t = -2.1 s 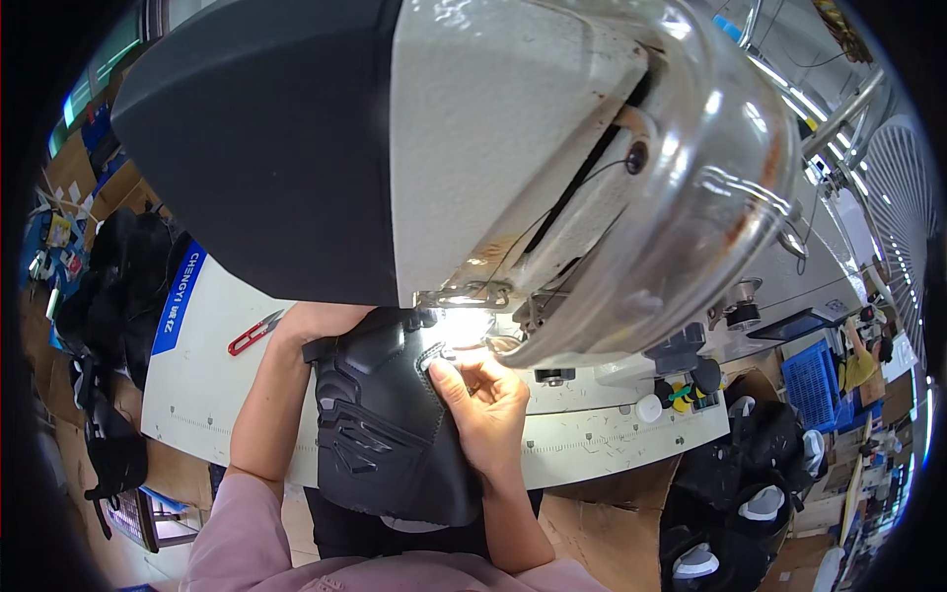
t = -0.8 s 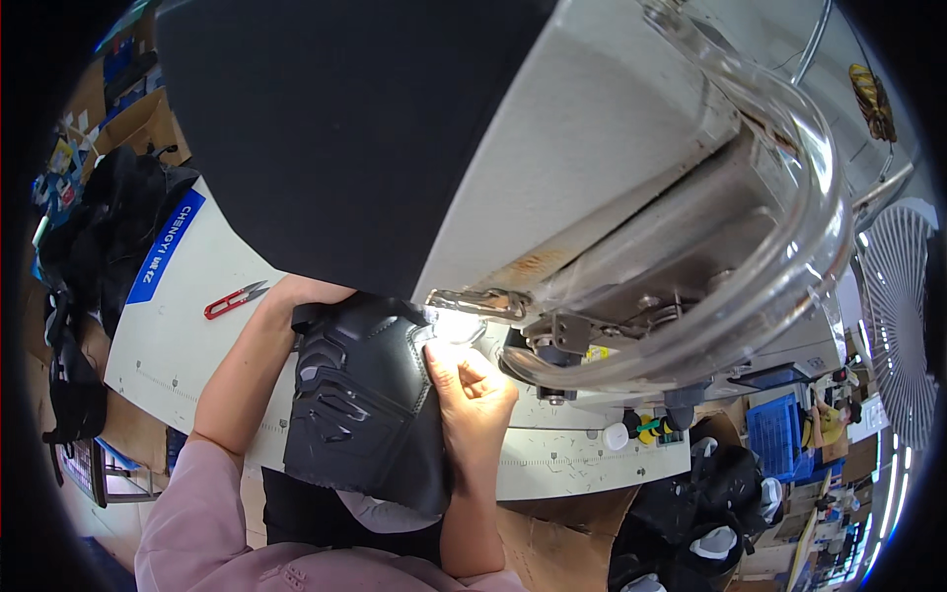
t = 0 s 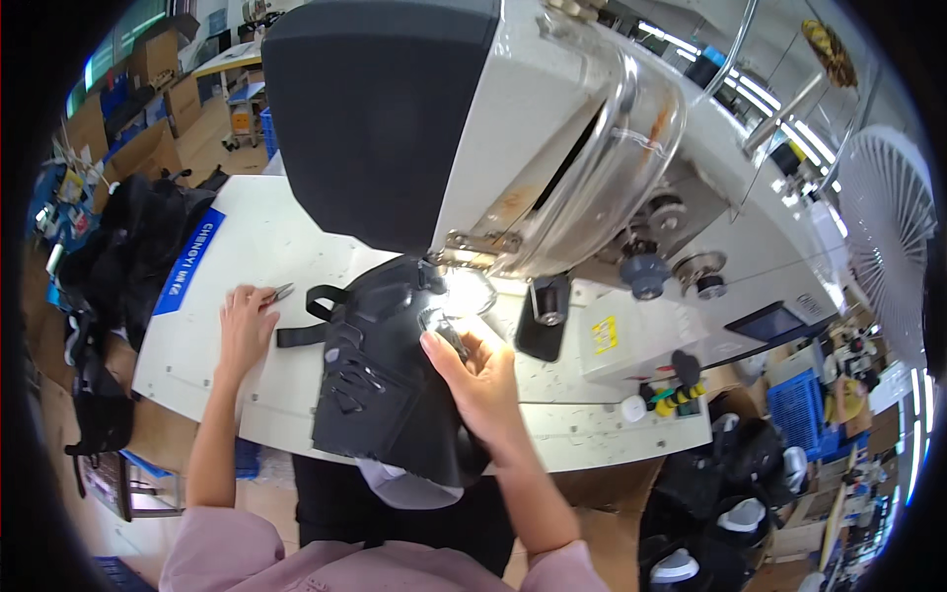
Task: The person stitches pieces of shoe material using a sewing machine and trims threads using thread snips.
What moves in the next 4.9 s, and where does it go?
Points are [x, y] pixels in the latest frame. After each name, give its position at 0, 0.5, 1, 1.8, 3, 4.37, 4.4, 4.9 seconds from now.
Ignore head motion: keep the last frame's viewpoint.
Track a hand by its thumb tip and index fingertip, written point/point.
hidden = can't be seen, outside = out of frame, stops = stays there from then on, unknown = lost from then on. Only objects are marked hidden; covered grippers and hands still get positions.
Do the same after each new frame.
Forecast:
red thread snips: [269, 297] [308, 394] [421, 432] [419, 495] [412, 426] [536, 446] [535, 442] [272, 328]
black boot upper: [397, 377] [498, 448] [557, 440] [555, 465] [552, 460] [599, 479] [629, 486] hidden
left hand: [269, 306]/[268, 292] [307, 398]/[310, 365] [406, 442]/[420, 411] [405, 492]/[406, 471] [392, 417]/[397, 389] [497, 437]/[513, 417] [484, 421]/[502, 401] [268, 335]/[270, 312]
right hand: [426, 335]/[431, 338] [451, 486]/[466, 459] [485, 483]/[499, 462] [483, 499]/[491, 507] [486, 526]/[487, 526] [655, 473]/[704, 465] [677, 489]/[722, 485] [734, 559]/[751, 548]

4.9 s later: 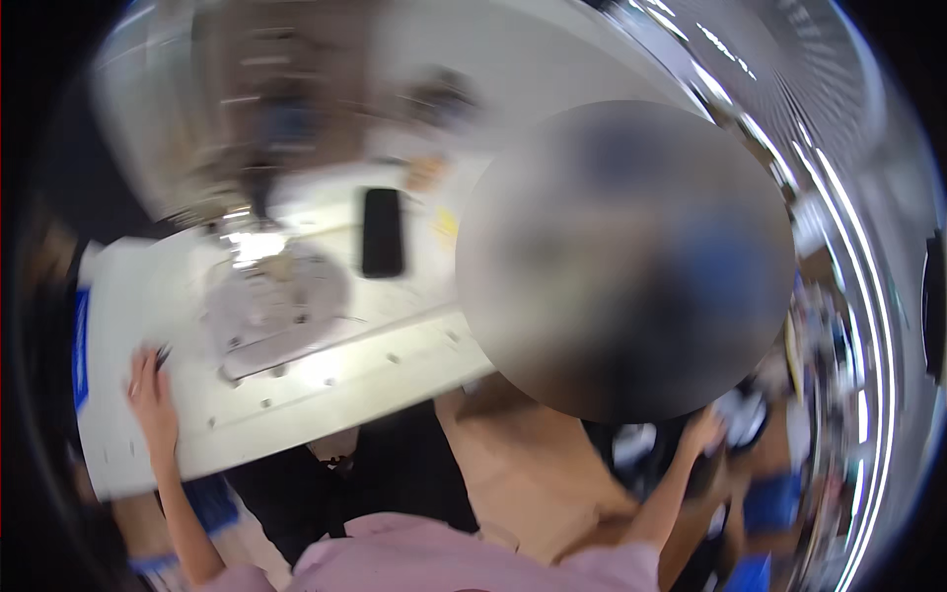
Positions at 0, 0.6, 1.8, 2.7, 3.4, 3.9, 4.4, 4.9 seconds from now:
red thread snips: [154, 366] [133, 376] stops
black boot upper: hidden hidden [227, 400] [250, 369] [245, 369] [251, 365] [276, 339] [266, 343]
left hand: [158, 375]/[152, 353] [87, 432]/[66, 421] [186, 290]/[201, 294] [222, 265]/[218, 250] [223, 262]/[220, 245] [212, 252]/[216, 239] [212, 260]/[218, 254] [180, 282]/[180, 264]
right hand: [700, 414]/[713, 398] [604, 334]/[618, 327] [236, 358]/[251, 342] [269, 339]/[265, 298] [270, 325]/[276, 297] [277, 314]/[285, 300] [292, 287]/[302, 280] [304, 299]/[313, 286]

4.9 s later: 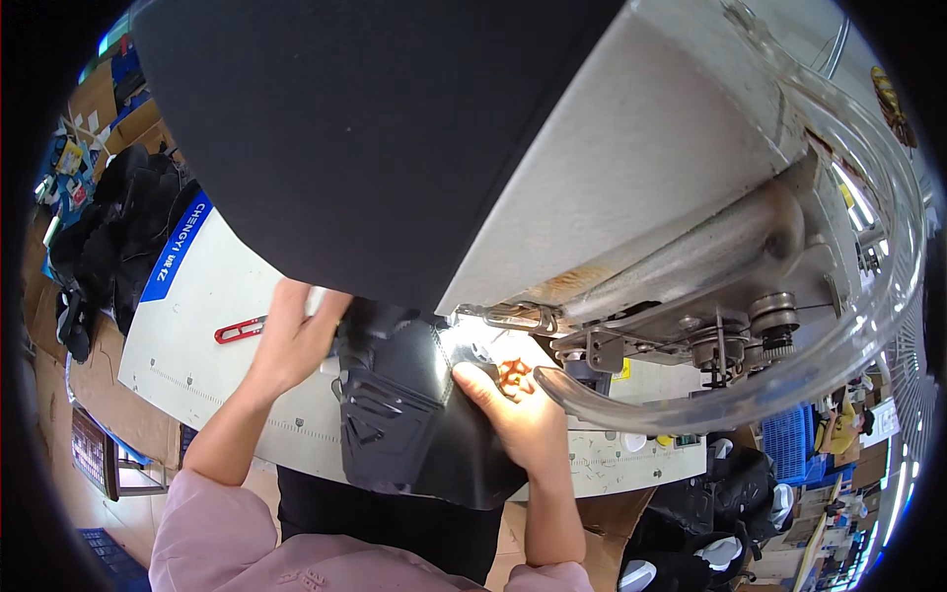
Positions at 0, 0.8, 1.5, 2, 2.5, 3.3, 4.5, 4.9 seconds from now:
black boot upper: [414, 403] [398, 393] [406, 393] [381, 385] [368, 386] [419, 401] [402, 391] [406, 388]
left hand: [341, 288]/[348, 267] [360, 507]/[351, 400] [367, 422]/[344, 395] [339, 364]/[323, 347] [329, 336]/[317, 318] [395, 434]/[372, 419] [378, 369]/[360, 354] [366, 365]/[352, 350]
right hand: [473, 379]/[484, 367] [447, 374]/[470, 368] [466, 384]/[475, 378] [434, 388]/[446, 395] [429, 377]/[438, 400] [476, 378]/[490, 383] [463, 362]/[469, 363] [443, 369]/[463, 363]

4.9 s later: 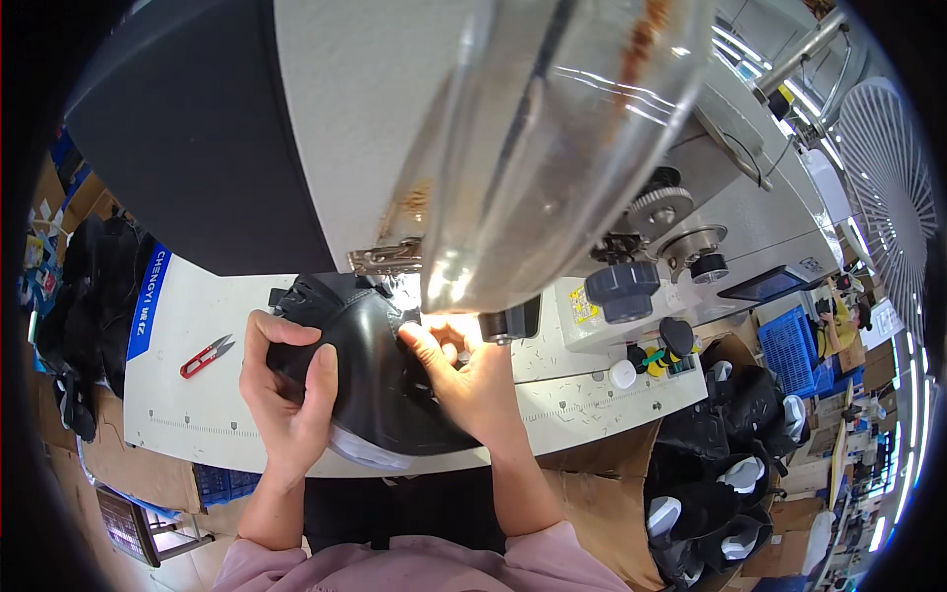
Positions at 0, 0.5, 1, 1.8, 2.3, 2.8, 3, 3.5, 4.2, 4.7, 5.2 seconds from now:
black boot upper: [370, 367] [374, 367] [365, 367] [329, 357] [328, 346] [315, 300] [316, 301] [326, 331] [335, 362] [318, 347] [307, 335]
left hand: [323, 351]/[307, 340] [337, 357]/[315, 347] [323, 341]/[305, 327] [296, 273]/[300, 243] [357, 407]/[299, 348] [296, 355]/[284, 350] [301, 357]/[285, 352] [314, 328]/[293, 292] [314, 302]/[307, 284] [308, 267]/[317, 251] [317, 244]/[324, 228]
right hand: [403, 342]/[424, 333] [415, 341]/[434, 343] [414, 342]/[428, 347] [391, 353]/[394, 342] [392, 390]/[393, 376] [349, 251]/[322, 247] [345, 229]/[318, 229] [378, 341]/[371, 362] [384, 348]/[394, 370] [370, 344]/[371, 359] [356, 350]/[362, 330]

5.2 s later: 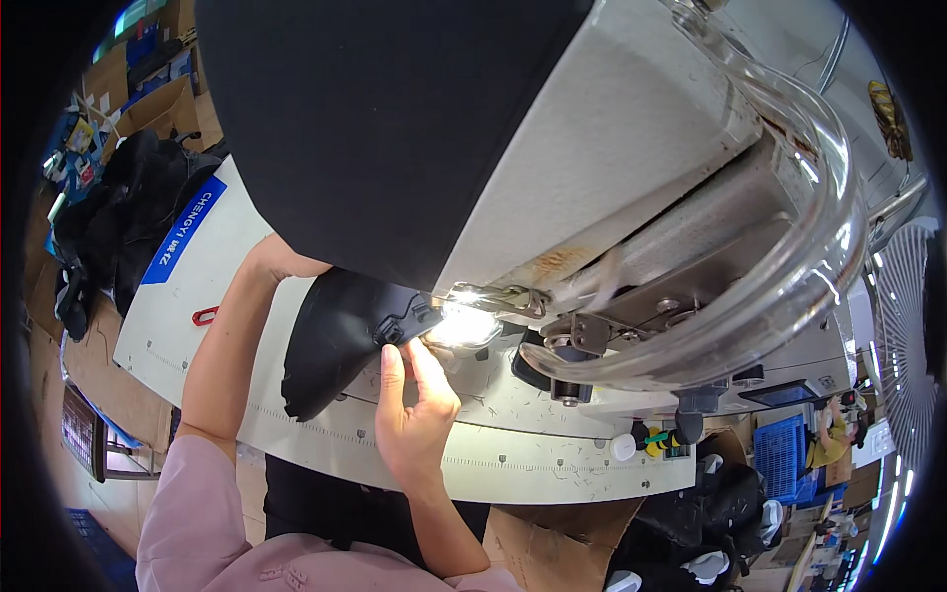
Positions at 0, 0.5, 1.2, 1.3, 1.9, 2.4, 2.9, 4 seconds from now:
black boot upper: [343, 329] [375, 371] [385, 369] [394, 392] [394, 402] [381, 396] [389, 406] [396, 402]
left hand: [381, 244]/[389, 230] [360, 316]/[360, 294] [362, 334]/[333, 330] [427, 364]/[402, 345] [416, 320]/[390, 271] [412, 303]/[408, 277] [424, 351]/[391, 344] [410, 326]/[405, 307]
right hand: [389, 359]/[398, 340] [425, 383]/[420, 372] [425, 382]/[424, 362] [430, 383]/[430, 365] [439, 378]/[442, 371] [430, 364]/[435, 358] [438, 401]/[389, 403] [433, 403]/[413, 413]

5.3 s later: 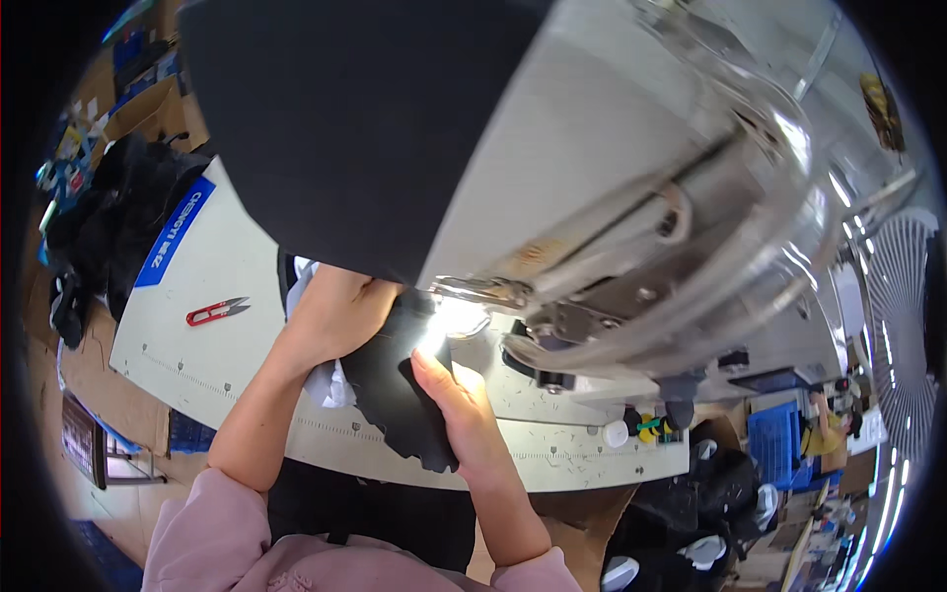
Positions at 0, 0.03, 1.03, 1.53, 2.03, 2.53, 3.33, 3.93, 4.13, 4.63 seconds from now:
black boot upper: [388, 370] [387, 368] [306, 322] [245, 318] [297, 430] [337, 411] [278, 411] [386, 374] [351, 348] [372, 386]
left hand: [392, 288]/[405, 274] [391, 290]/[404, 274] [241, 308]/[253, 299] [125, 435]/[151, 386] [168, 359]/[209, 435] [326, 369]/[334, 353] [276, 315]/[281, 308] [372, 273]/[381, 245] [360, 255]/[367, 237] [402, 328]/[377, 334]
right hand: [422, 356]/[402, 364] [421, 356]/[402, 364] [337, 351]/[357, 298] [301, 366]/[308, 351] [342, 425]/[349, 407] [376, 413]/[389, 386] [340, 428]/[337, 442] [442, 352]/[441, 336] [415, 347]/[417, 336] [415, 366]/[411, 360]

